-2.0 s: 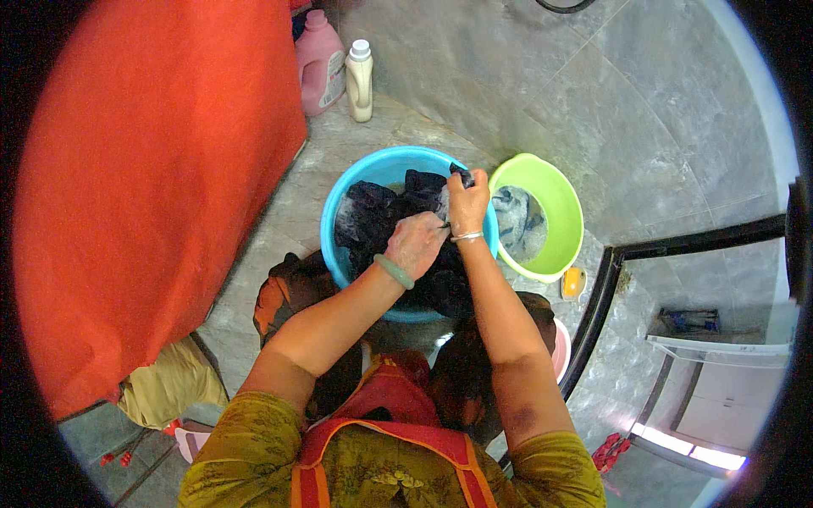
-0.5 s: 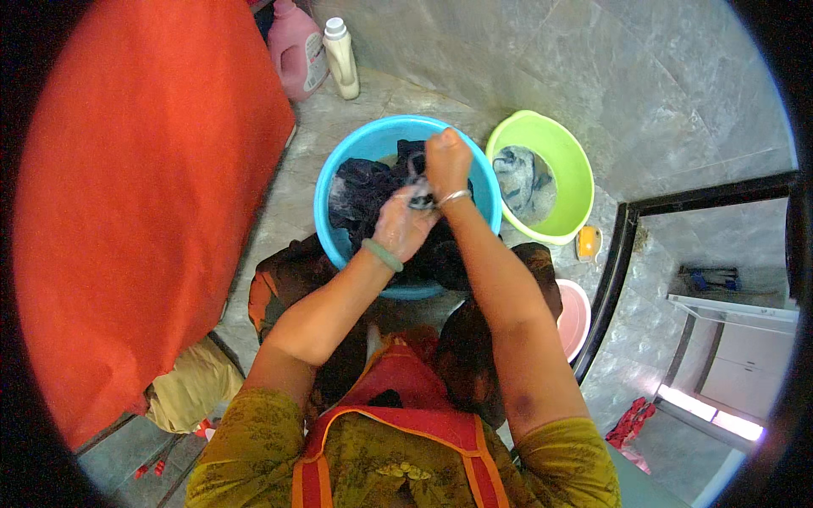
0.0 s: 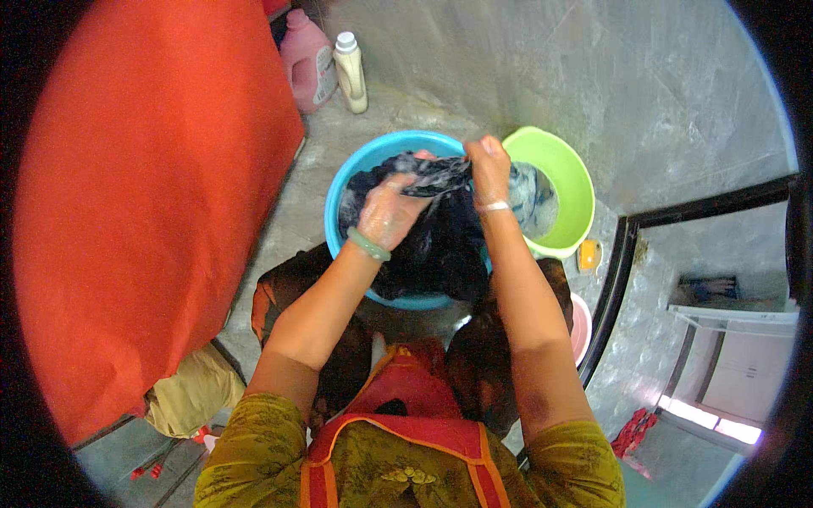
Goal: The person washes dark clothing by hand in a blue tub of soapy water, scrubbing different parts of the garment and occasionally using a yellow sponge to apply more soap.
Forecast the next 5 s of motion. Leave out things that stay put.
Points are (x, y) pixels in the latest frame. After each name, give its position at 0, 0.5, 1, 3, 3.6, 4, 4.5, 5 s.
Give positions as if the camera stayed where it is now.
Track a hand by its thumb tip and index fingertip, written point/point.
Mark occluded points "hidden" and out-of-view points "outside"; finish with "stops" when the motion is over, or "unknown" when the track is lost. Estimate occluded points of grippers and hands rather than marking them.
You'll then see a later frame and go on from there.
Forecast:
dark wet garment: (429, 210) (394, 200) (419, 206) (392, 224) (433, 207) (407, 228) (411, 221) (395, 221)
left hand: (412, 176)/(425, 154) (395, 162)/(409, 145) (428, 183)/(446, 171) (399, 199)/(413, 203) (430, 154)/(435, 155) (423, 201)/(450, 208) (432, 223)/(438, 210) (401, 194)/(419, 197)
right hand: (469, 147)/(474, 157) (400, 198)/(405, 192) (448, 154)/(447, 169) (402, 202)/(412, 207) (466, 169)/(469, 154) (440, 246)/(446, 230) (432, 203)/(445, 204) (402, 219)/(412, 215)

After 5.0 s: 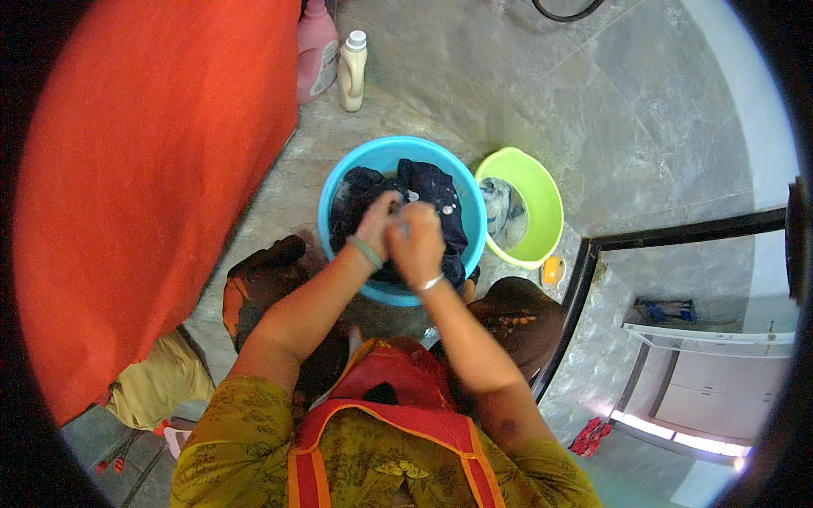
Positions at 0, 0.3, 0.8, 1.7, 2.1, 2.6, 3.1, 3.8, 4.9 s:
dark wet garment: (387, 218) (409, 231) (406, 207) (402, 222) (405, 226) (422, 223) (389, 225) (394, 219) (384, 213)
left hand: (397, 194)/(411, 198) (418, 205)/(420, 192) (392, 182)/(392, 166) (415, 233)/(408, 208) (415, 195)/(419, 189) (399, 204)/(404, 204) (389, 218)/(394, 217) (364, 168)/(374, 175) (378, 172)/(383, 161)
right hand: (397, 217)/(406, 214) (433, 187)/(438, 201) (431, 211)/(439, 189) (424, 178)/(429, 183) (422, 189)/(424, 197) (447, 216)/(447, 198) (399, 202)/(404, 208) (361, 197)/(364, 200) (390, 163)/(396, 164)

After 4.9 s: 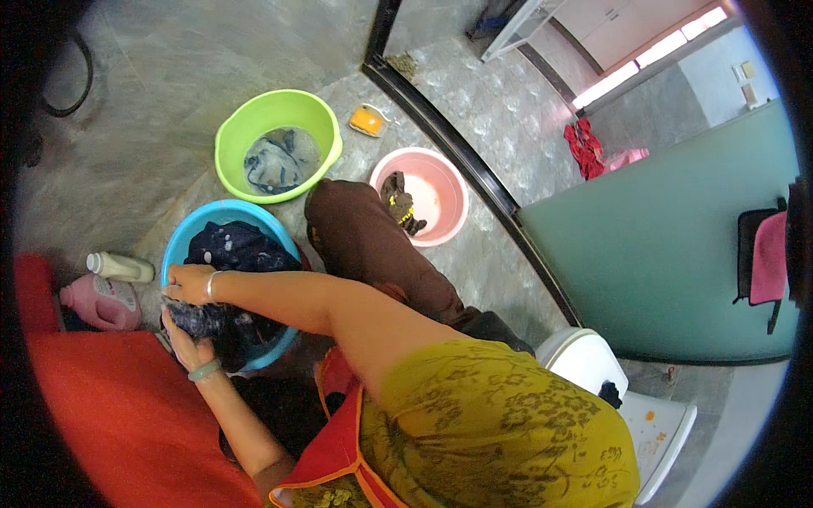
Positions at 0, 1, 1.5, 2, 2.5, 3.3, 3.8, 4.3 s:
dark wet garment: (213, 315) (214, 327) (196, 313) (233, 308) (208, 310) (193, 320) (207, 302) (204, 317)
left hand: (175, 315)/(172, 302) (181, 344)/(178, 326) (161, 336)/(161, 327) (190, 317)/(198, 301) (167, 313)/(168, 285) (162, 302)/(164, 282) (196, 290)/(191, 270) (190, 305)/(192, 281)
right hand: (170, 302)/(176, 289) (186, 297)/(192, 289) (196, 253)/(197, 244) (194, 369)/(197, 359) (166, 326)/(167, 322) (188, 276)/(182, 273) (187, 272)/(200, 265) (176, 294)/(183, 278)

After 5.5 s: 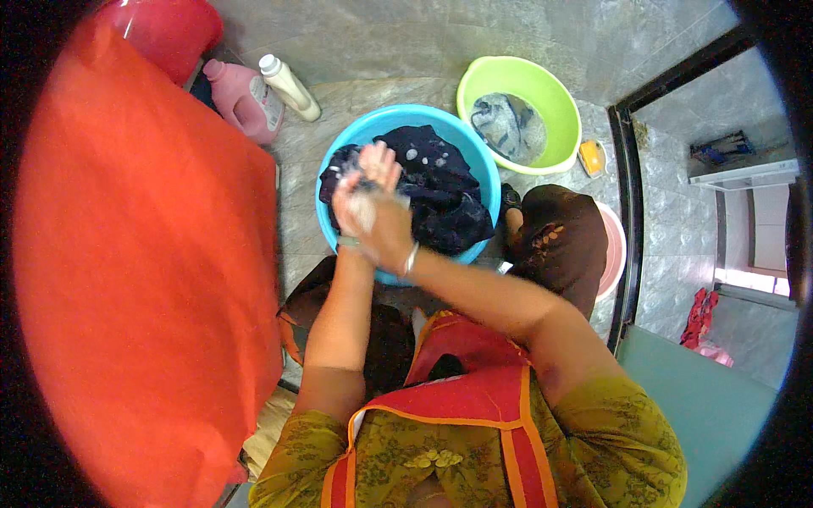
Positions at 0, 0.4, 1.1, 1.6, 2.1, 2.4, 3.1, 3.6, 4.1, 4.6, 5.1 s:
dark wet garment: (387, 197) (375, 195) (370, 201) (387, 200) (377, 202) (402, 202) (389, 208) (398, 201) (394, 206) (378, 199) (392, 194)
left hand: (355, 175)/(372, 151) (356, 180)/(379, 152) (396, 171)/(419, 167) (391, 179)/(399, 173) (358, 179)/(379, 183) (389, 175)/(396, 167) (384, 207)/(387, 196) (393, 190)/(400, 180) (364, 178)/(379, 167) (350, 187)/(359, 173) (339, 150)/(358, 139)
right hand: (363, 168)/(375, 160) (333, 206)/(343, 192) (436, 211)/(434, 198) (400, 169)/(405, 167) (359, 199)/(372, 193) (408, 142)/(410, 142) (379, 205)/(390, 200) (394, 158)/(398, 159) (374, 178)/(383, 178) (345, 181)/(358, 181) (418, 184)/(430, 149)

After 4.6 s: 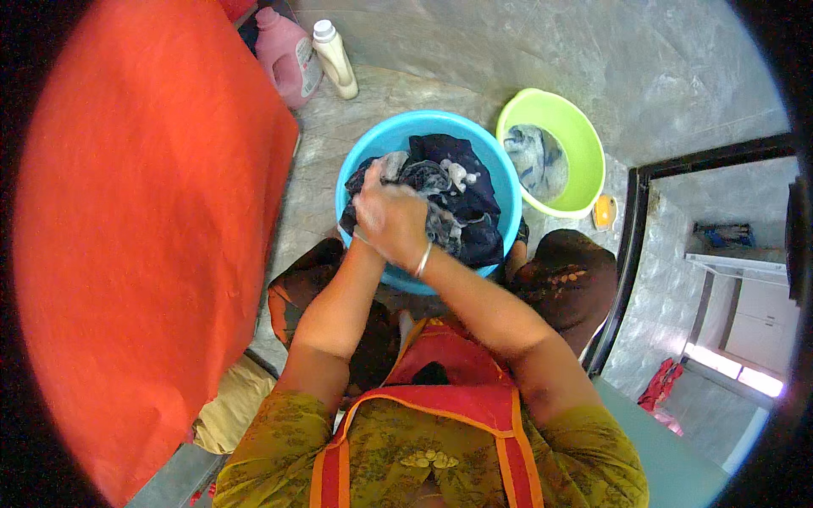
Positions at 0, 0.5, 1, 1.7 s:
dark wet garment: (413, 197) (427, 196) (443, 206) (394, 190)
left hand: (388, 175)/(399, 164) (392, 137)/(413, 133) (413, 157)/(425, 150) (313, 152)/(323, 148)
right hand: (389, 169)/(400, 173) (453, 194)/(473, 165) (437, 146)/(455, 141) (494, 210)/(500, 195)

